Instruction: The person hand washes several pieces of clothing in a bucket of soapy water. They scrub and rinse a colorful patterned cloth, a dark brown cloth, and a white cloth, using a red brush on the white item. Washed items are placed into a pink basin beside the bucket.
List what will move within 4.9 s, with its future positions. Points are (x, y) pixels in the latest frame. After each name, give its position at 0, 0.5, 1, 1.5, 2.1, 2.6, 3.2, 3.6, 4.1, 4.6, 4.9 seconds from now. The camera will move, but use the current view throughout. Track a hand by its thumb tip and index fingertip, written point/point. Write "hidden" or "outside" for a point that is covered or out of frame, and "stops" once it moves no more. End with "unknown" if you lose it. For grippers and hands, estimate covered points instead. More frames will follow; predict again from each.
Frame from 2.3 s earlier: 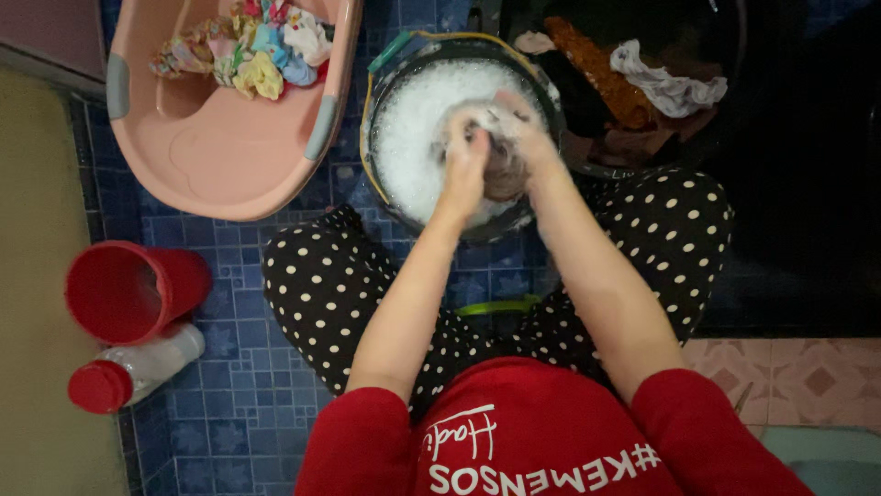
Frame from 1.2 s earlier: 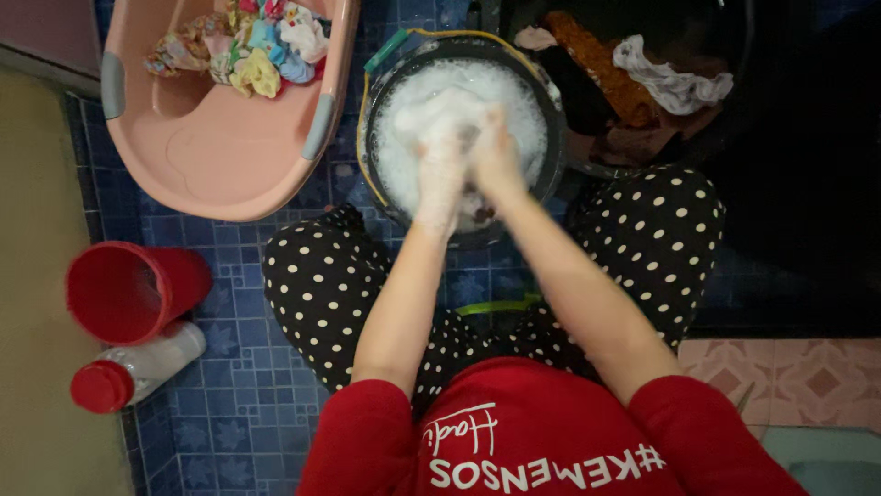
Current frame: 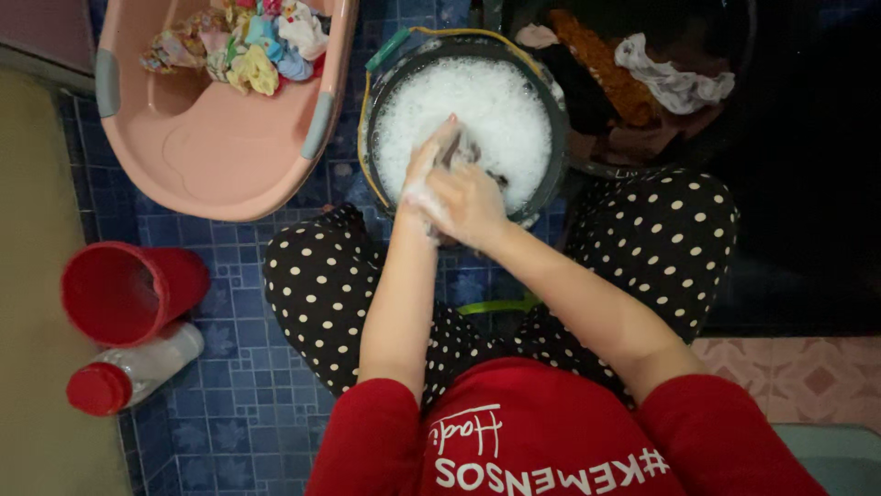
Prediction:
grey-brown cloth: (460, 158) (498, 175) (471, 189) (511, 80) (475, 111) (443, 103) (479, 113) (479, 117) (460, 123) (463, 128) (464, 107)
left hand: (446, 123)/(463, 123) (473, 118)/(479, 114) (467, 121)/(474, 132) (514, 170)/(508, 154) (469, 118)/(477, 42) (506, 153)/(493, 115) (466, 118)/(451, 81) (485, 142)/(465, 61) (500, 147)/(484, 95) (501, 143)/(484, 127) (485, 130)/(475, 115)
right hand: (429, 188)/(435, 178) (497, 101)/(489, 99) (454, 147)/(465, 145) outside (473, 136)/(467, 92) (465, 120)/(421, 65) (507, 150)/(508, 38) (473, 154)/(471, 107) (435, 164)/(446, 75) (434, 110)/(462, 98) (445, 127)/(457, 62)

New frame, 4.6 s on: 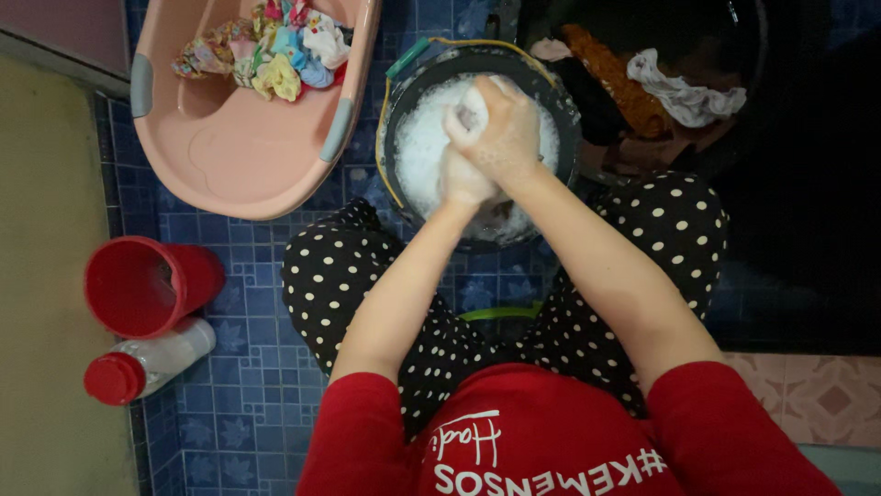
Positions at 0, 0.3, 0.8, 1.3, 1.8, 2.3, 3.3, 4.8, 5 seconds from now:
grey-brown cloth: (472, 135) (474, 114) (426, 87) (453, 73) (506, 68) (449, 70) (419, 82) (236, 65) (236, 65)
white cloth: (684, 95) (684, 95) (684, 95) (684, 95) (684, 95) (684, 95) (684, 95) (674, 65) (673, 66)
left hand: (508, 152)/(493, 135) (494, 138)/(484, 124) (475, 114)/(457, 88) (499, 122)/(474, 83) (521, 175)/(503, 109) (510, 146)/(488, 128) (484, 123)/(456, 96) (616, 67)/(612, 36) (605, 71)/(597, 42)
right hand: (443, 116)/(472, 106) (454, 133)/(469, 70) (456, 172)/(440, 104) (460, 129)/(465, 96) (481, 106)/(490, 73) (452, 127)/(483, 70) (446, 157)/(447, 132) (689, 85)/(694, 78) (654, 101)/(687, 73)

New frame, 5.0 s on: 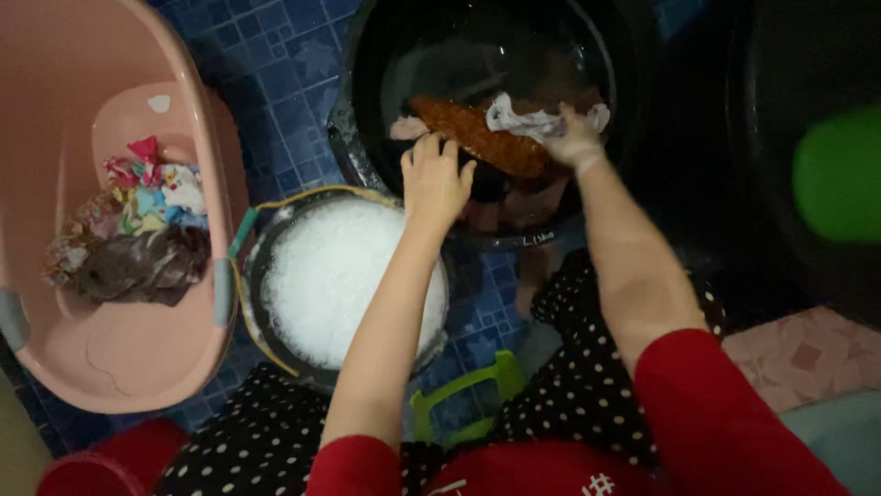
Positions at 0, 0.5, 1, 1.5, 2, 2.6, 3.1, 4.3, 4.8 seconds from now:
white cloth: (538, 121) (548, 116) (525, 146) (499, 179) (264, 209) hidden hidden (320, 320) (305, 329)
dark maroon cloth: (537, 201) (537, 201) (537, 201) (508, 197) (358, 179) (381, 225) hidden (375, 299) hidden
left hand: (473, 163)/(455, 142) (473, 157)/(456, 149) (509, 220)/(485, 122) (494, 176)/(480, 140) (298, 179)/(253, 160) (362, 263)/(342, 250) (362, 264)/(349, 253) (361, 276)/(352, 253) (402, 295)/(401, 284)
right hand: (545, 141)/(562, 107) (545, 160)/(558, 134) (519, 158)/(512, 146) (525, 144)/(519, 137) (448, 177)/(452, 152) (388, 257)/(364, 232) (395, 285)/(384, 263) (370, 274)/(344, 243) (407, 273)/(398, 255)

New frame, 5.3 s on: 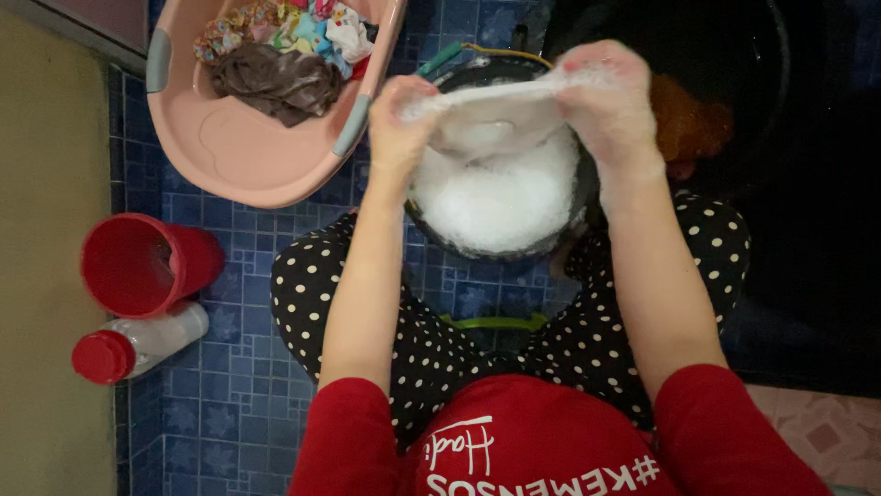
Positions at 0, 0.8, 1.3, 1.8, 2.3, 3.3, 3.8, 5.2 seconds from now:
white cloth: (496, 110) (467, 150) hidden hidden hidden hidden hidden (421, 114)
pink-red scrub brush: hidden hidden (198, 315) (198, 315) (271, 366) (370, 178) (460, 161) (524, 138)
small red bucket: (145, 265) (145, 265) (145, 265) (142, 419) (154, 323) stops
left hand: (446, 112)/(429, 92) (455, 150)/(445, 135) (258, 274)/(244, 270) (269, 355)/(267, 351) (290, 356)/(257, 352) (370, 186)/(351, 174) (434, 182)/(428, 164) (405, 125)/(385, 28)
right hand: (566, 88)/(576, 67) (481, 153)/(484, 139) (326, 279)/(318, 262) (312, 332)/(298, 318) (308, 316)/(293, 307) (371, 203)/(355, 143) (469, 183)/(463, 137) (529, 161)/(520, 107)

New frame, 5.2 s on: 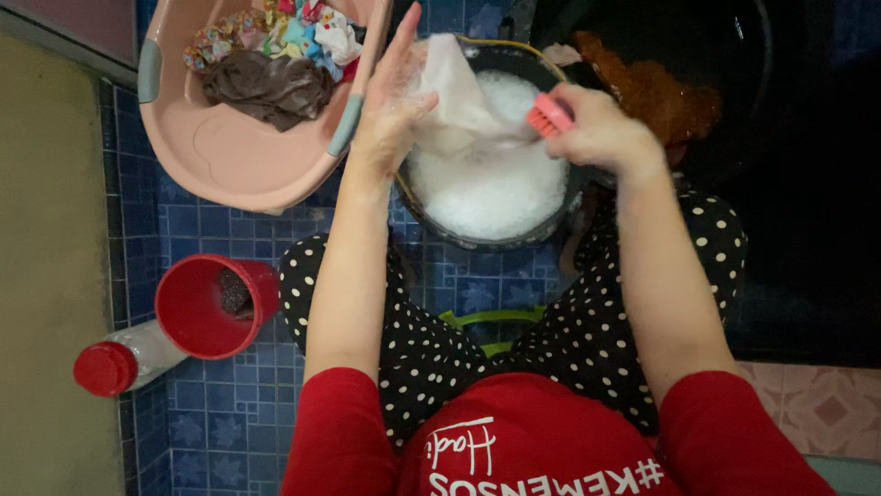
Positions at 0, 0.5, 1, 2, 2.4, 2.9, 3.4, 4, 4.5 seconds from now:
white cloth: (452, 96) (499, 109) (506, 107) (491, 91) (452, 113) (445, 123) (473, 129) (473, 126) (497, 137)
pink-red scrub brush: (549, 116) (581, 82) (616, 64) (562, 103) (535, 100) (502, 100) (480, 118) (483, 132) (522, 93)
left hand: (438, 107)/(415, 17) (455, 132)/(457, 94) (439, 128)/(441, 122) (464, 115)/(458, 71) (433, 94)/(449, 100) (418, 107)/(450, 106) (483, 135)/(487, 116) (463, 142)/(498, 132) (481, 152)/(503, 140)
right hand: (552, 140)/(540, 90) (580, 105)/(575, 56) (622, 74)/(640, 23) (571, 115)/(545, 81) (522, 116)/(535, 66) (482, 124)/(490, 102) (475, 113)/(483, 98) (487, 114)/(496, 98) (523, 78)/(531, 70)

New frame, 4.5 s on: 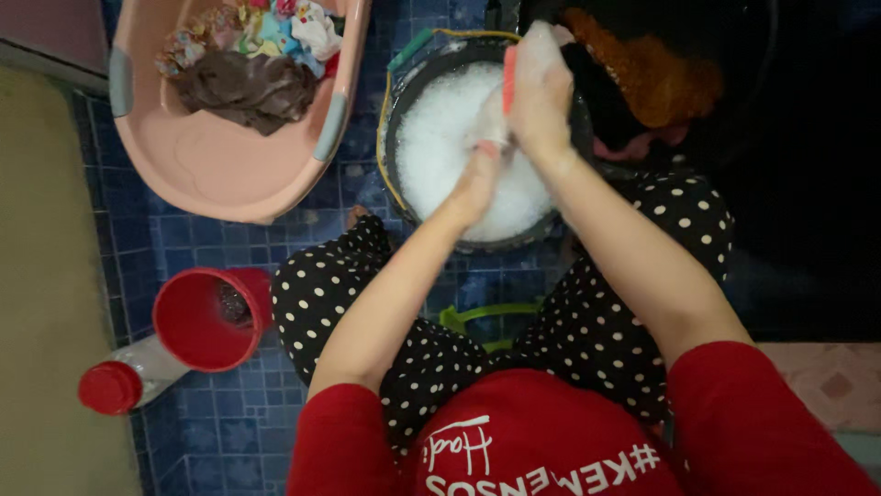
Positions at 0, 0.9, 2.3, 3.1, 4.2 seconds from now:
white cloth: (490, 124) (489, 120) (457, 96) (449, 96) (451, 110)
pink-red scrub brush: (513, 79) (509, 70) (464, 128) (462, 130) (471, 126)
left hand: (475, 140)/(497, 126) (438, 121)/(495, 112) (441, 108)/(473, 83) (435, 99)/(470, 93) (407, 105)/(477, 86)
right hand: (515, 62)/(522, 53) (505, 61)/(505, 64) (469, 112)/(476, 86) (451, 102)/(463, 74) (460, 114)/(475, 69)

